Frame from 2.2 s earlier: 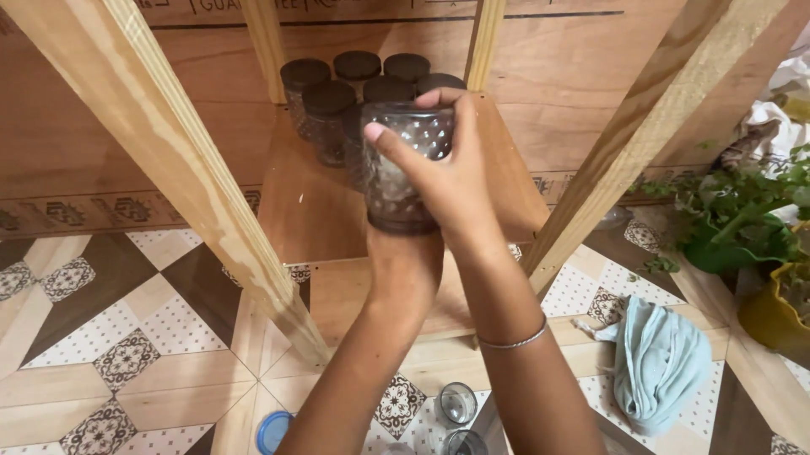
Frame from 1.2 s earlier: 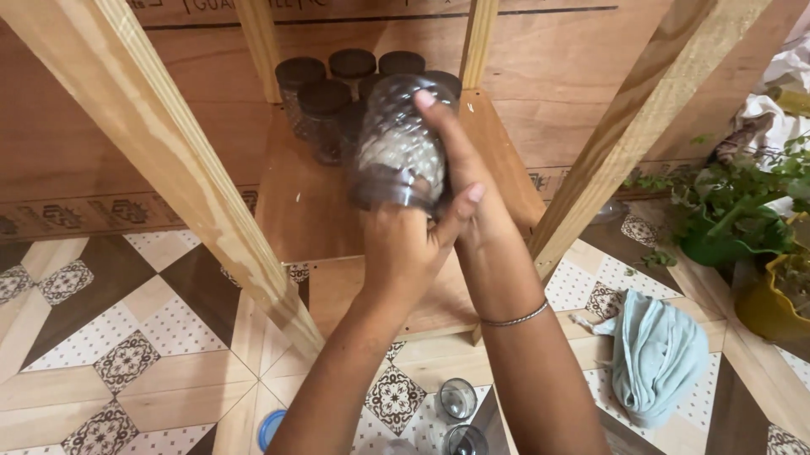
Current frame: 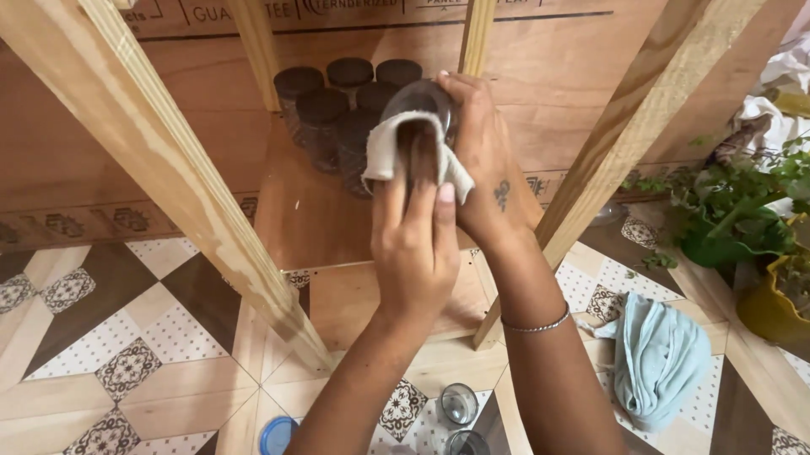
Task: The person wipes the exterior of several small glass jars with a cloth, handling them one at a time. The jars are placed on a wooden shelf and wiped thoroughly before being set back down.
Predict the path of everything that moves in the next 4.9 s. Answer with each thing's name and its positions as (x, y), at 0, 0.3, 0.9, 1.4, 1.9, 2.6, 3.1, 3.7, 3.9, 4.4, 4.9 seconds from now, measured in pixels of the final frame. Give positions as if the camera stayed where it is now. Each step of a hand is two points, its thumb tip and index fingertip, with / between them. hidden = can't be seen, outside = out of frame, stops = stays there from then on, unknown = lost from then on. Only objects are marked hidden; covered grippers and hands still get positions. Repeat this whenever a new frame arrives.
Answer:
smoky clear textured jar: (418, 120) (378, 173) (437, 150) (444, 127) (433, 157) (423, 159) (444, 146) (395, 349) (420, 347) (401, 402) hidden
small cream wiping cloth: (411, 145) (333, 101) (412, 128) (434, 181) (371, 139) (373, 190) (408, 217) (308, 435) (296, 451) outside (308, 448)
left hand: (440, 187)/(425, 147) (328, 143)/(353, 126) (451, 194)/(431, 159) (466, 219)/(449, 179) (382, 181)/(373, 142) (356, 170)/(371, 143) (378, 188)/(392, 171) (287, 413)/(290, 415) (288, 442)/(283, 448) outside outside/(306, 447)
right hand: (414, 130)/(448, 76) (370, 215)/(399, 118) (470, 109)/(427, 89) (497, 80)/(432, 96) (493, 105)/(437, 104) (482, 102)/(431, 97) (470, 165)/(500, 101) (395, 365)/(400, 285) (438, 300)/(398, 329) (403, 399)/(409, 367) (403, 419)/(404, 390)

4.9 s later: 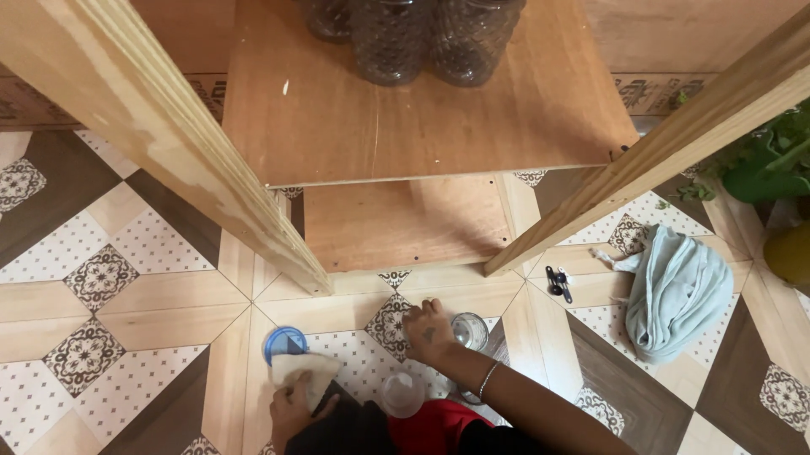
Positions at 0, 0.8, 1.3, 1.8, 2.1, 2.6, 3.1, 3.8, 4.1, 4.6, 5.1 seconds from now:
small cream wiping cloth: (308, 374) (384, 397) (471, 277) (530, 116) outside outside (458, 87) (438, 73) (444, 258) hidden outside
dark round jar lid: (337, 407) (409, 329) (572, 165) hidden outside (562, 49) (470, 30) (465, 110) (468, 99) outside hidden
left hand: (333, 398)/(306, 374) (369, 300)/(393, 316) (374, 116)/(445, 157) (548, 136)/(525, 93) (520, 32)/outside (493, 54)/(461, 16) (455, 99)/(437, 80) (426, 88)/(402, 48) (438, 159)/(418, 146) unknown
right hand: (410, 356)/(412, 326) (404, 389)/(407, 277) (619, 216)/(611, 130) outside outside outside outside (434, 17)/(389, 39) (452, 30)/(414, 34) outside outside

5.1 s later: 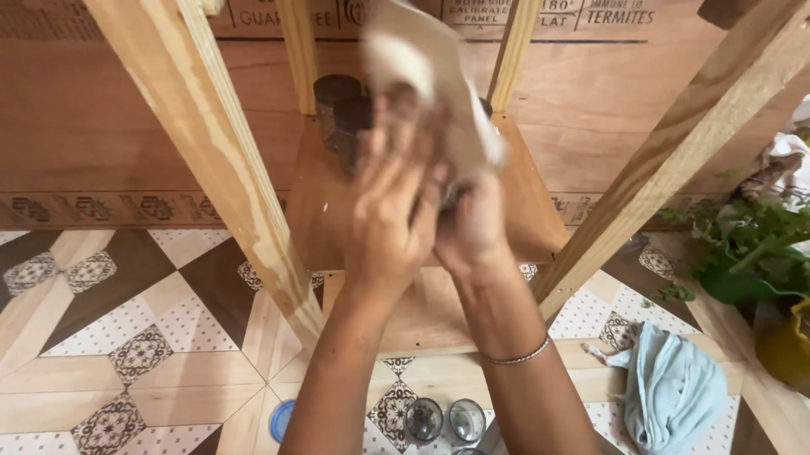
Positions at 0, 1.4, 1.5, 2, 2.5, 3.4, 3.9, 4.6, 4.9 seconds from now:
small cream wiping cloth: (430, 88) (469, 191) (459, 162) (471, 147) (445, 191) (383, 190) (385, 213) (399, 215) (415, 246)
dark round jar lid: hidden (486, 165) (490, 167) (485, 191) (480, 217) (415, 213) (415, 220) (416, 216) (427, 235)
left hand: (436, 171)/(436, 132) (494, 249)/(476, 211) (479, 227)/(469, 202) (479, 222)/(474, 176) (439, 228)/(430, 190) (377, 177)/(375, 170) (343, 179)/(377, 163) (370, 177)/(391, 193) (398, 197)/(413, 223)
right hand: (469, 136)/(430, 118) (509, 120)/(465, 130) (502, 122)/(470, 136) (506, 139)/(463, 135) (503, 120)/(453, 160) (430, 150)/(426, 169) (459, 149)/(451, 211) (401, 190)/(415, 203) (421, 180)/(424, 216)

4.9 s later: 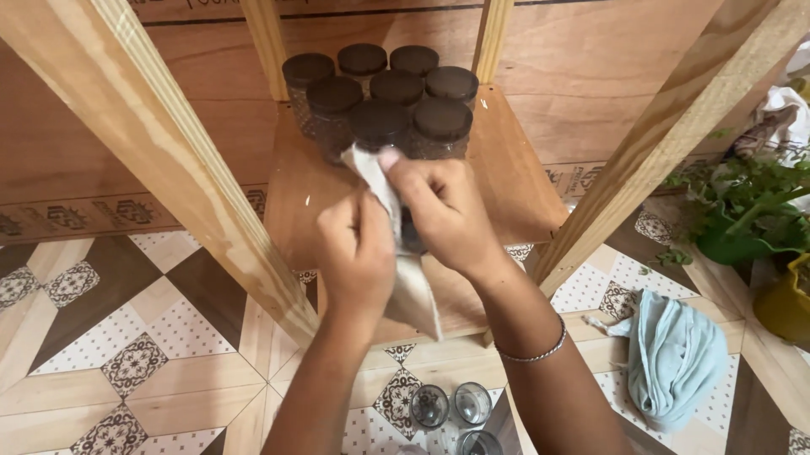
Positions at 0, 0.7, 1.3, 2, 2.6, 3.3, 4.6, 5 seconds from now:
smoky clear textured jar: (429, 406) (429, 406) (429, 406) (429, 406) (429, 406) (429, 406) (400, 401) (384, 263)
small cream wiping cloth: (395, 240) (405, 224) (402, 205) (413, 231) (376, 323) (315, 383) (363, 377) (329, 267)
dark round jar lid: (408, 227) (415, 183) (419, 209) (383, 190) (369, 211) (419, 399) (431, 381) (430, 219)
left hand: (372, 188)/(392, 214) (408, 218)/(405, 200) (405, 210)/(394, 174) (404, 218)/(402, 195) (392, 252)/(385, 236) (303, 364)/(323, 360) (386, 375)/(390, 355) (340, 255)/(332, 230)
right hand: (395, 168)/(402, 207) (431, 137)/(416, 165) (423, 136)/(384, 137) (409, 144)/(352, 169) (388, 206)/(351, 178) (429, 441)/(393, 395) (453, 399)/(403, 372) (420, 233)/(383, 212)

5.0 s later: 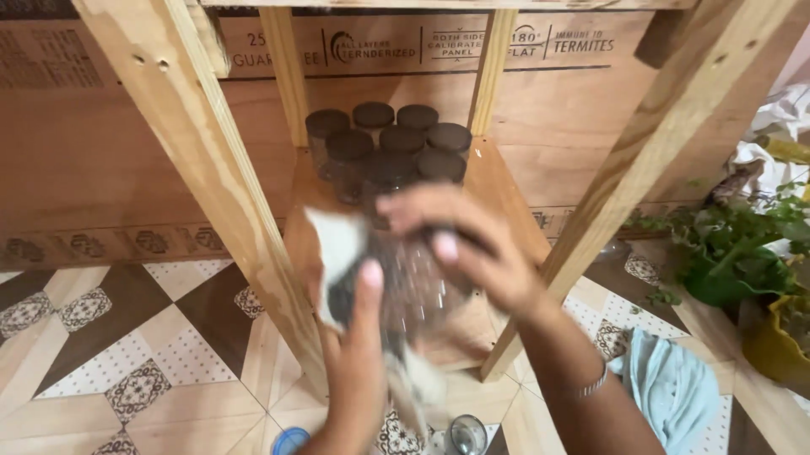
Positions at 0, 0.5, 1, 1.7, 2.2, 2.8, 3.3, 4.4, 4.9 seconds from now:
smoky clear textured jar: (408, 281) (396, 224) (405, 233) (444, 252) (495, 199) (482, 169) (445, 199) (452, 217) (467, 219)
small cream wiping cloth: (354, 284) (326, 221) (329, 223) (406, 203) (457, 198) (426, 200) (406, 242) (395, 193) (443, 226)
dark round jar lid: (456, 240) (435, 178) (456, 178) (471, 191) (509, 141) (512, 138) (488, 157) (488, 168) (497, 168)
left hand: (367, 273)/(356, 249) (340, 199)/(299, 167) (344, 218)/(354, 203) (425, 238)/(412, 174) (495, 253)/(480, 230) (494, 254)/(470, 216) (376, 213)/(379, 189) (448, 209)/(432, 164) (448, 222)/(419, 182)
right hand: (448, 253)/(410, 233) (559, 155)/(455, 84) (469, 185)/(439, 132) (449, 170)/(430, 161) (497, 107)/(498, 95) (470, 124)/(504, 97) (465, 143)/(461, 125) (459, 160)/(451, 141) (470, 151)/(466, 135)

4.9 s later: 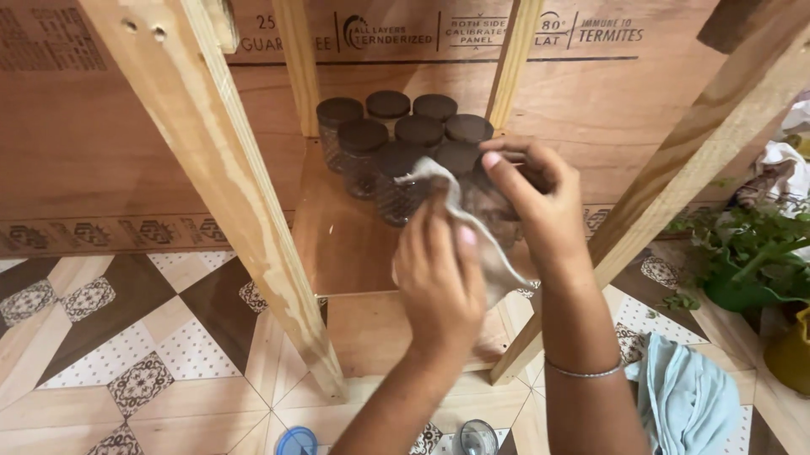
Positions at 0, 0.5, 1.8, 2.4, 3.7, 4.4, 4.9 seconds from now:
smoky clear textured jar: (487, 227) (478, 265) (461, 293) (444, 225) (451, 278) (446, 223) (518, 278)
small cream wiping cloth: (462, 234) (424, 303) (433, 312) (424, 224) (444, 306) (424, 216) (500, 332)
dark round jar lid: (516, 179) (492, 207) (459, 235) (456, 194) (456, 227) (461, 183) (513, 219)
left hand: (467, 230)/(440, 191) (436, 215)/(473, 224) (435, 292)/(454, 248) (476, 248)/(409, 191) (460, 296)/(462, 254) (478, 244)/(408, 191) (508, 322)/(536, 280)
right hand: (490, 162)/(486, 147) (496, 172)/(459, 179) (462, 202)/(424, 223) (438, 180)/(441, 173) (457, 193)/(427, 209) (443, 170)/(453, 165) (517, 173)/(472, 198)

